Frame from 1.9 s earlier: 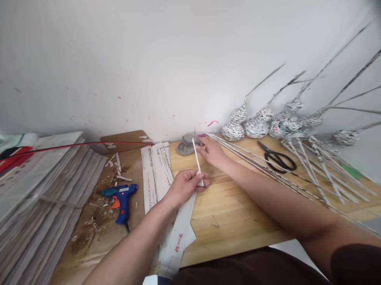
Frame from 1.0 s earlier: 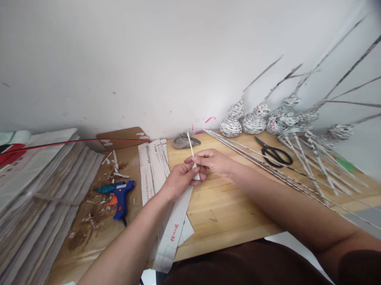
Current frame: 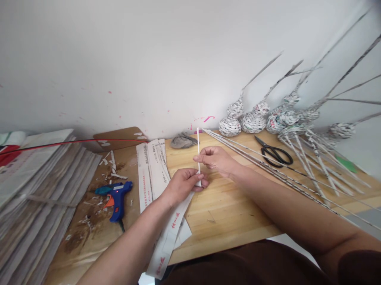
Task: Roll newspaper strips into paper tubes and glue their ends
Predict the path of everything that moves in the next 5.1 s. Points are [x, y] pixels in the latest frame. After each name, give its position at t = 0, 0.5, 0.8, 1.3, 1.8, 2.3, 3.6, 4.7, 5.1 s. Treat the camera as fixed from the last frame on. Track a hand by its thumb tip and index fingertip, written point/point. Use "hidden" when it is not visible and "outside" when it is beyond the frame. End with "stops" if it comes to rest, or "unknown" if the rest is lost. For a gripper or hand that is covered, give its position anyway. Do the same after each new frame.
newspaper strip rolled into a tube: [199, 170] [199, 169] [198, 168] [199, 166] [198, 165] [200, 165] [199, 159] [200, 157] [200, 156]
left hand: [207, 174]/[208, 178] [207, 174]/[209, 178] [207, 174]/[209, 179] [207, 175]/[210, 179] [207, 174]/[208, 179] [210, 176]/[209, 184] [209, 177]/[211, 180] [211, 178]/[214, 182] [211, 179]/[214, 183]

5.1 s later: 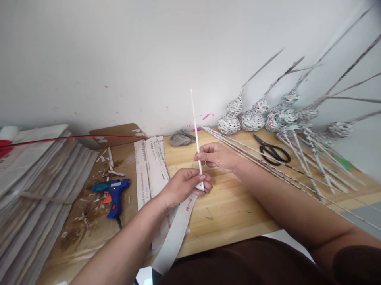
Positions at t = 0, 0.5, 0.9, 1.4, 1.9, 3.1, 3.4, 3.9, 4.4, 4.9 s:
newspaper strip rolled into a tube: [198, 153] [197, 152] [183, 144] [183, 143] [193, 144] [199, 141] [197, 141] [199, 136] [197, 134] [198, 130]
left hand: [209, 176]/[212, 180] [204, 178]/[213, 183] [194, 166]/[203, 169] [195, 165]/[201, 167] [205, 173]/[209, 177] [208, 178]/[212, 182] stops
right hand: [195, 159]/[198, 161] [199, 140]/[192, 150] [180, 140]/[180, 137] [188, 134]/[183, 139] [190, 155]/[193, 158] [197, 144]/[195, 149] [197, 148]/[194, 152] [195, 151]/[201, 154] [194, 153]/[194, 157] [193, 156]/[199, 156]

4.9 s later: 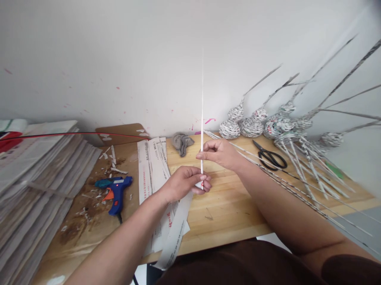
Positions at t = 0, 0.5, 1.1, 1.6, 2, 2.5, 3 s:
newspaper strip rolled into a tube: [202, 132] [199, 129] [197, 126] [197, 124] [202, 120] [200, 118] [201, 116]

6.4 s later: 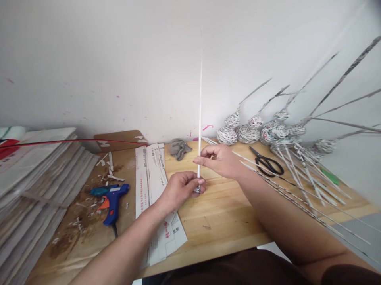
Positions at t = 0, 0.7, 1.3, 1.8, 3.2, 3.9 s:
newspaper strip rolled into a tube: [200, 112] [196, 115] [191, 117] [196, 116] [223, 90] [224, 78]
left hand: [205, 179]/[205, 187] [206, 182]/[207, 187] [205, 182]/[207, 187] [204, 182]/[206, 185] [184, 150]/[181, 139] [180, 127]/[181, 139]
right hand: [195, 160]/[202, 164] [194, 160]/[193, 164] [194, 167]/[190, 169] [192, 167]/[198, 165] [197, 156]/[199, 157] [196, 157]/[197, 157]

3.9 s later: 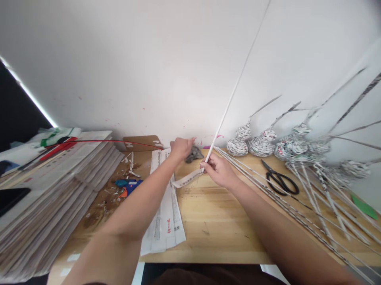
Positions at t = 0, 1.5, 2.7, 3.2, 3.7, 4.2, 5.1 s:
newspaper strip rolled into a tube: [233, 95] [263, 204] [170, 233] [203, 277] [205, 279] [171, 244] [201, 280]
left hand: [192, 136]/[192, 146] [158, 192]/[159, 190] [146, 210]/[146, 212] [148, 211]/[150, 214] [147, 214]/[150, 215] [143, 212]/[145, 213] [138, 210]/[139, 213]
right hand: [202, 164]/[203, 164] [177, 227]/[170, 222] [163, 241]/[171, 240] [163, 237]/[168, 250] [163, 233]/[165, 252] [174, 251]/[176, 265] [184, 256]/[179, 278]

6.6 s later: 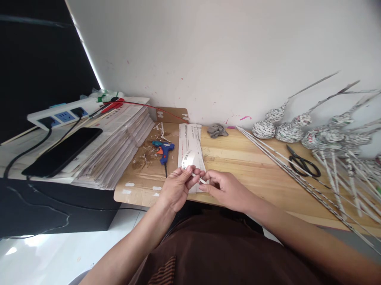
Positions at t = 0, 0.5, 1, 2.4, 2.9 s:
newspaper strip rolled into a tube: [204, 182] [203, 181] [240, 211] [236, 212] [199, 182]

